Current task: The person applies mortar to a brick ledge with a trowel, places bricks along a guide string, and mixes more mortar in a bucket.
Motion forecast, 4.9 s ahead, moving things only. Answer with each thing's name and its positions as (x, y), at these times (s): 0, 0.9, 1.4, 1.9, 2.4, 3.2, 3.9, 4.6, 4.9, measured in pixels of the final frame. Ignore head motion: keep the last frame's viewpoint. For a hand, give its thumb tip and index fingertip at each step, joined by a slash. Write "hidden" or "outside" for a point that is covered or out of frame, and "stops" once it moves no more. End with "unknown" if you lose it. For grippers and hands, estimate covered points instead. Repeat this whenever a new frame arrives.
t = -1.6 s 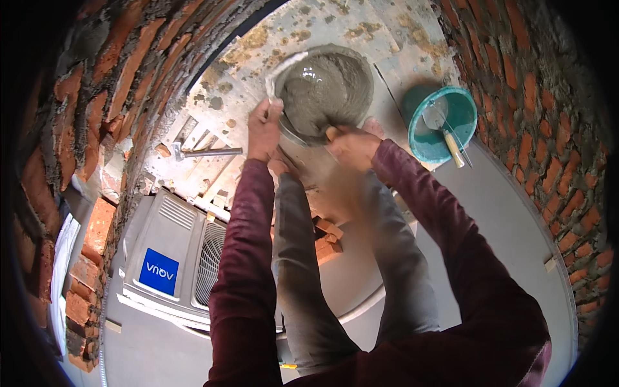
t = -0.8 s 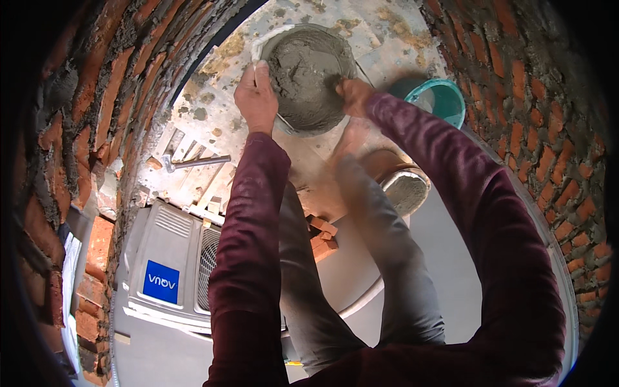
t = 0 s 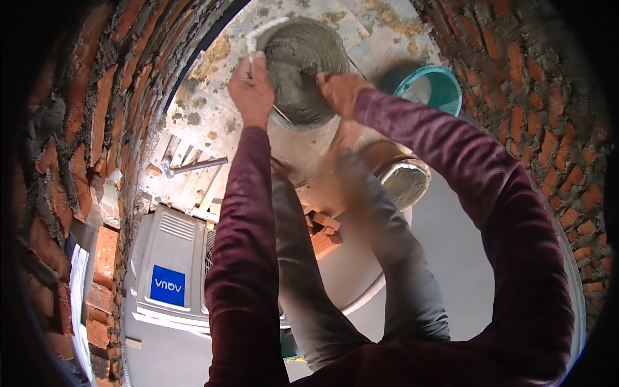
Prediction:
grey mortar bucket: (303, 73) (294, 82) (280, 79) (295, 76) (302, 76) (311, 71) (279, 81) (303, 79) (265, 93)
large wooden-handled trowel: (311, 75) (323, 105) (289, 114) (329, 115) (330, 103) (333, 45) (286, 105) (315, 102) (364, 130)
left hand: (262, 54)/(264, 67) (252, 64)/(253, 66) (221, 75)/(226, 73) (253, 63)/(257, 66) (250, 59)/(251, 60) (279, 30)/(271, 36) (223, 67)/(226, 64) (255, 78)/(258, 77) (211, 111)/(212, 103)
right hand: (342, 93)/(326, 76) (342, 135)/(342, 128) (292, 129)/(295, 129) (361, 123)/(349, 135) (374, 121)/(349, 109) (349, 63)/(347, 61) (294, 122)/(289, 121) (337, 133)/(337, 124) (405, 166)/(404, 150)

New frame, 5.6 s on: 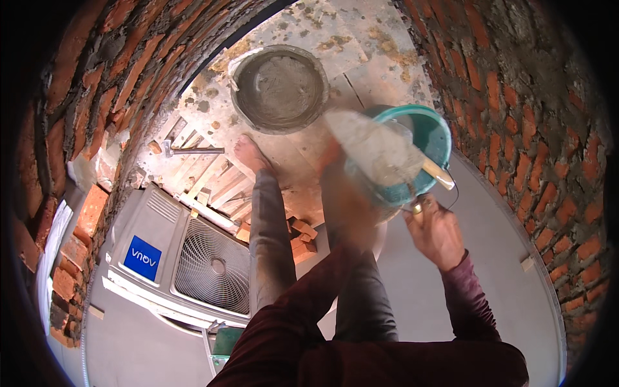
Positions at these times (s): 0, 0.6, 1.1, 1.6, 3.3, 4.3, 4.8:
grey mortar bucket: (280, 89) (280, 89) (280, 89) (280, 89) (305, 82) (314, 79) (323, 78)
large wooden-handled trowel: (382, 157) (248, 187) (217, 170) (255, 172) (311, 101) (309, 100) (341, 53)
green plastic water bucket: (404, 155) (333, 149) (319, 139) (335, 143) (394, 116) stops
left hand: (361, 203)/(361, 199) (326, 219)/(349, 207) (321, 206)/(335, 195) (331, 205)/(349, 199) (279, 50)/(270, 68) (285, 54)/(283, 68) (301, 44)/(293, 53)
right hand: (409, 213)/(419, 203) (322, 221)/(320, 208) (283, 200)/(279, 183) (327, 214)/(327, 192) (329, 121)/(325, 118) (316, 121)/(320, 119) (353, 76)/(345, 67)

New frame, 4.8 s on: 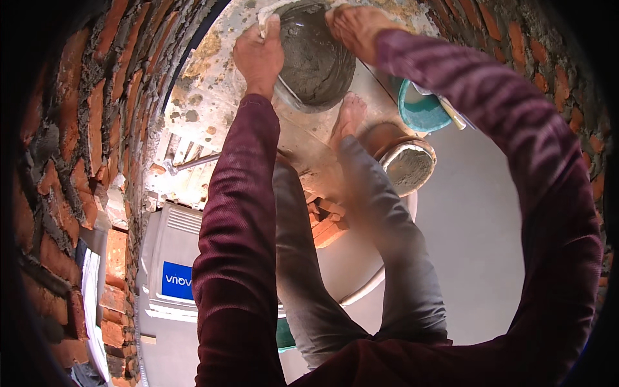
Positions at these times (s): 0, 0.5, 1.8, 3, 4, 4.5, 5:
grey mortar bucket: (311, 56) (292, 72) (297, 72) (297, 70) (299, 79) (294, 74) (305, 73)
large wooden-handled trowel: (325, 19) (324, 63) (312, 84) (319, 90) (323, 101) (326, 113) (327, 93)
left hand: (273, 23)/(267, 35) (273, 38)/(268, 39) (255, 74)/(259, 84) (259, 78)/(261, 81) (265, 62)/(261, 65) (252, 81)/(248, 82) (268, 82)/(269, 87)
right hand: (347, 43)/(334, 35) (354, 89)/(349, 83) (339, 107)/(330, 92) (340, 96)/(349, 96) (331, 115)/(329, 114) (361, 113)/(349, 128) (345, 107)/(347, 101)

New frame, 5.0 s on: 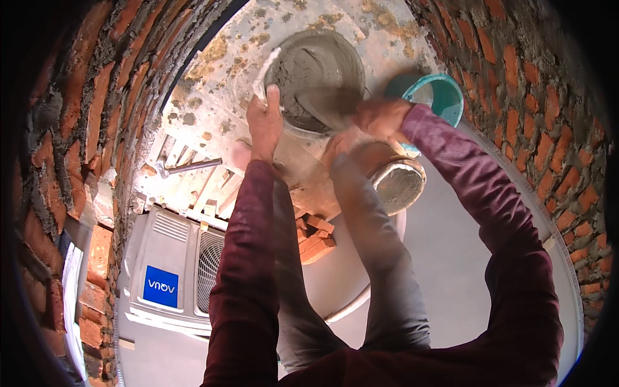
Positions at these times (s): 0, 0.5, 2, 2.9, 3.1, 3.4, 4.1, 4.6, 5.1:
grey mortar bucket: (314, 82) (331, 133) (158, 364) (147, 309) (146, 311) (149, 321) (135, 362) (139, 378) outside
large wooden-handled trowel: (331, 106) (381, 96) hidden hidden hidden hidden hidden hidden hidden
left hand: (275, 88)/(274, 93) (297, 154)/(295, 166) (130, 381)/(125, 353) (148, 357)/(168, 340) (148, 359)/(166, 339) (147, 369)/(159, 343) outside/(138, 375) outside/(133, 384) unknown
right hand: (347, 122)/(349, 116) (426, 141)/(419, 126) unknown

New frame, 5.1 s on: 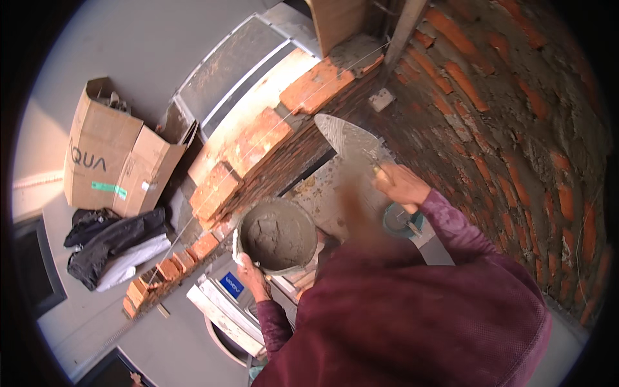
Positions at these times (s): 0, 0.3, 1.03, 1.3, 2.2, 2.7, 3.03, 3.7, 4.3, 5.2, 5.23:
grey mortar bucket: (277, 236) (276, 241) (265, 272) (270, 256) (299, 240) (291, 257) (283, 254) (271, 274) (256, 279) (246, 287) (246, 286)
large wooden-handled trowel: (352, 143) (284, 207) (286, 259) (290, 259) (285, 94) (352, 74) (315, 118) (294, 135) (256, 253) (269, 272) (268, 272)
left hand: (243, 253)/(252, 255) (231, 252)/(238, 251) (225, 271)/(229, 260) (232, 274)/(243, 271) (270, 271)/(276, 265) (267, 289)/(272, 284) (253, 280)/(261, 275) (244, 293)/(252, 290) (222, 290)/(231, 288) (214, 295)/(217, 285) (213, 297)/(217, 287)
right hand: (373, 178)/(382, 179) (333, 219)/(328, 211) (321, 268)/(324, 264) (329, 279)/(332, 274) (352, 79)/(343, 74) (403, 110)/(414, 105) (347, 137)/(359, 132) (318, 140)/(330, 148) (307, 257)/(297, 247) (304, 283)/(303, 280) (303, 284)/(302, 280)

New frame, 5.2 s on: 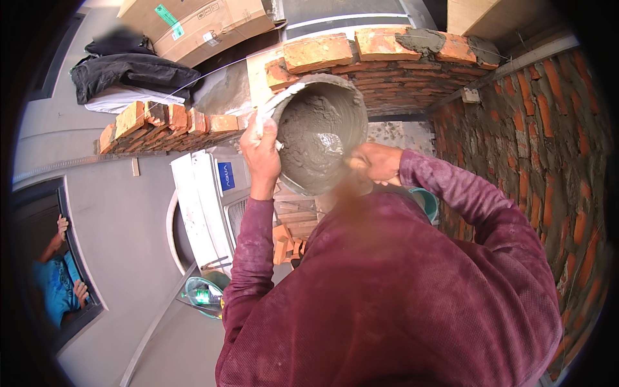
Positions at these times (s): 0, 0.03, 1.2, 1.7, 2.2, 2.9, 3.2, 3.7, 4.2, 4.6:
grey mortar bucket: (315, 134) (316, 132) (344, 125) (345, 120) (332, 129) (319, 124) (307, 142) (320, 136) (335, 138) (342, 134)
large wooden-handled trowel: (332, 145) (331, 143) (362, 29) (409, 62) (389, 64) (383, 71) (378, 75) (352, 112) (329, 106) (348, 105)
left hand: (270, 118)/(275, 117) (268, 120)/(273, 119) (309, 153)/(313, 149) (314, 136)/(320, 136) (301, 129)/(307, 136) (284, 127)/(290, 130) (270, 144)/(275, 144) (273, 132)/(280, 136) (283, 124)/(279, 124) (315, 108)/(305, 112)
right hand: (363, 175)/(361, 173) (363, 174)/(361, 172) (408, 28)/(405, 25) (451, 74)/(461, 81) (406, 85)/(416, 96) (395, 104)/(399, 102) (403, 98)/(406, 92) (402, 121)/(399, 111) (373, 121)/(362, 107) (382, 129)/(382, 122)

